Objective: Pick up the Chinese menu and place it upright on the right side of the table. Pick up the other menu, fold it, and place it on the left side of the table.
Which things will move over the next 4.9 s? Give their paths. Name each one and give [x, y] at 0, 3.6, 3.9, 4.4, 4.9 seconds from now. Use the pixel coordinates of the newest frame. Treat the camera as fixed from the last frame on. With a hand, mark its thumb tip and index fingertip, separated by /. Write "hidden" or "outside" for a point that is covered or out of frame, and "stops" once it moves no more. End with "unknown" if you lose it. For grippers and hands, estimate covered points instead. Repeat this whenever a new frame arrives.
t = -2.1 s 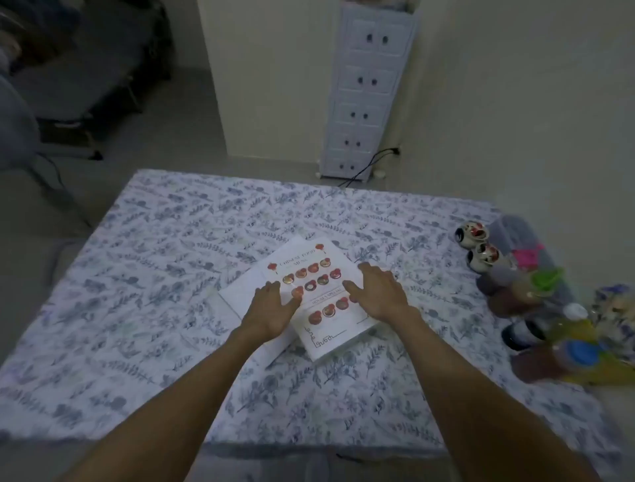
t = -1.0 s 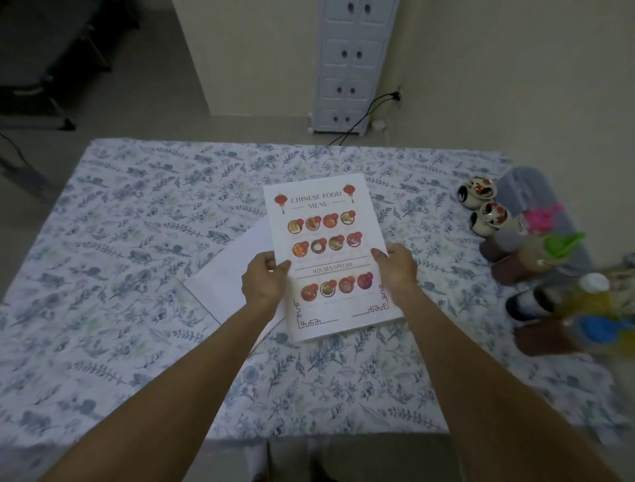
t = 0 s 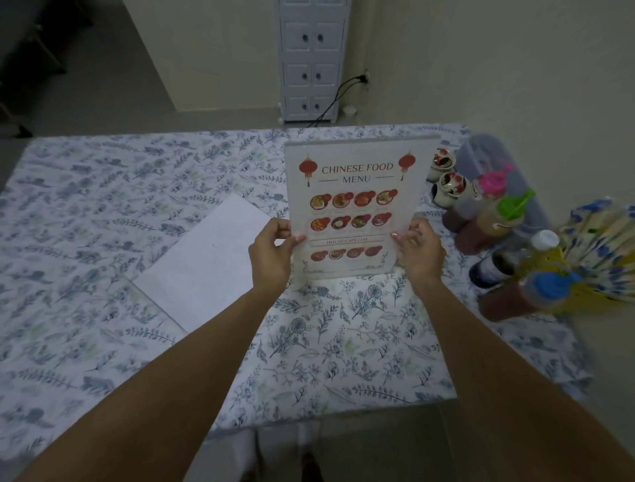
Chinese food menu stand: [352, 214] [336, 209] stops
Thai food menu stand: [210, 262] [206, 267] [202, 270] [179, 270] [141, 257]
left hand: [300, 235]/[295, 232] [170, 255]/[160, 248] [165, 255]/[156, 250] [155, 258]/[137, 251] [163, 228]/[173, 238]
right hand: [395, 233]/[402, 231] [259, 291]/[266, 287] [248, 294]/[252, 300] [221, 285]/[221, 290] [170, 233]/[182, 233]

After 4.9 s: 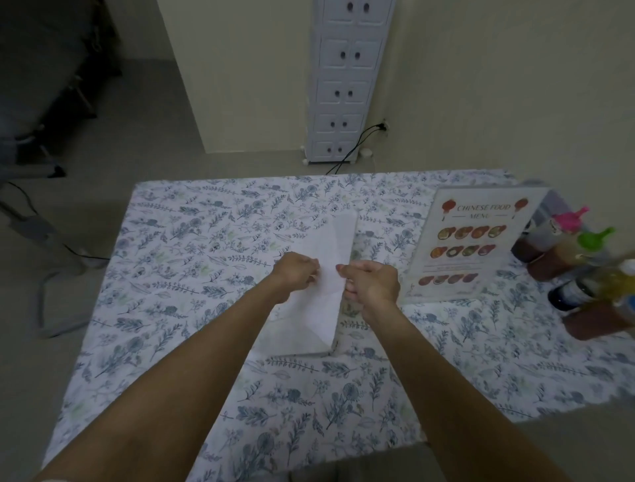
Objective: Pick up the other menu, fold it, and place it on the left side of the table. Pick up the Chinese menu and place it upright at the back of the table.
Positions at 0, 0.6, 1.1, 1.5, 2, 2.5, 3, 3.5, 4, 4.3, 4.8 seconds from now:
Thai food menu stand: [317, 288] [303, 278] [302, 263] [299, 254] [296, 264] stops
left hand: [318, 262]/[318, 271] [316, 240]/[307, 251] [263, 235]/[267, 240] [245, 244]/[251, 250] [243, 267]/[249, 274] [246, 279]/[250, 288] [281, 303]/[271, 306] [413, 277]/[405, 272] [420, 256]/[420, 261] [419, 260]/[420, 264] [418, 257]/[424, 258]
right hand: [338, 267]/[347, 266] [333, 285]/[318, 279] [340, 279]/[344, 271] [347, 271]/[353, 262] [346, 273]/[350, 267] [344, 271]/[348, 266] [377, 272]/[374, 276] [518, 272]/[502, 283] [503, 254]/[494, 257] [498, 254]/[496, 266] [497, 252]/[491, 263]

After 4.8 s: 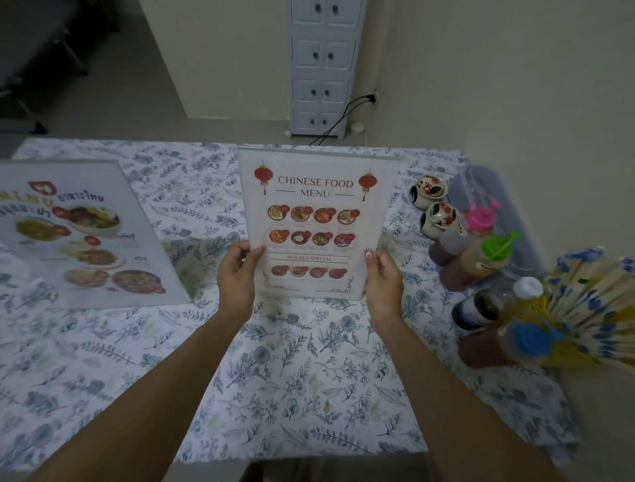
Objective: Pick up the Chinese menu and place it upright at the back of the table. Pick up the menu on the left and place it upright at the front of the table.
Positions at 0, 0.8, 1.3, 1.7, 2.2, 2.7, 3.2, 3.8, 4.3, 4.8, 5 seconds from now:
Chinese food menu stand: [313, 229] [378, 90] [409, 97] [406, 110] stops
left hand: [260, 248]/[263, 250] [330, 109]/[330, 111] [367, 118]/[367, 116] [367, 131]/[367, 129] [368, 134]/[368, 134] [372, 131]/[367, 132] [374, 158]/[350, 145] [348, 208]/[318, 185] [185, 372]/[164, 314] outside outside
right hand: [370, 251]/[361, 264] [424, 114]/[415, 123] [448, 118]/[440, 123] [444, 129]/[436, 133] [444, 130]/[436, 133] [445, 128]/[438, 142] [416, 155]/[436, 157] [383, 220]/[416, 203] [249, 369]/[310, 322] [101, 353]/[158, 309] [96, 288]/[141, 273]

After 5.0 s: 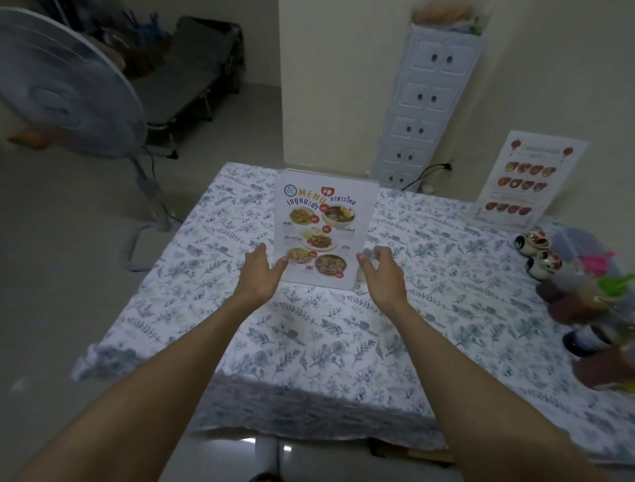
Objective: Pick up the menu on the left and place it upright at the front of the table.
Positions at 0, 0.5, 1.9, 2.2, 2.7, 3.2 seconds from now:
Thai food menu stand: [320, 232] [320, 228] [242, 139] [245, 135] stops
left hand: [286, 256]/[261, 243] [280, 228]/[277, 225] [212, 144]/[210, 145] [215, 139]/[214, 141] stops
right hand: [361, 253]/[372, 252] [359, 242]/[363, 240] [270, 150]/[270, 152] [270, 147]/[270, 148] stops

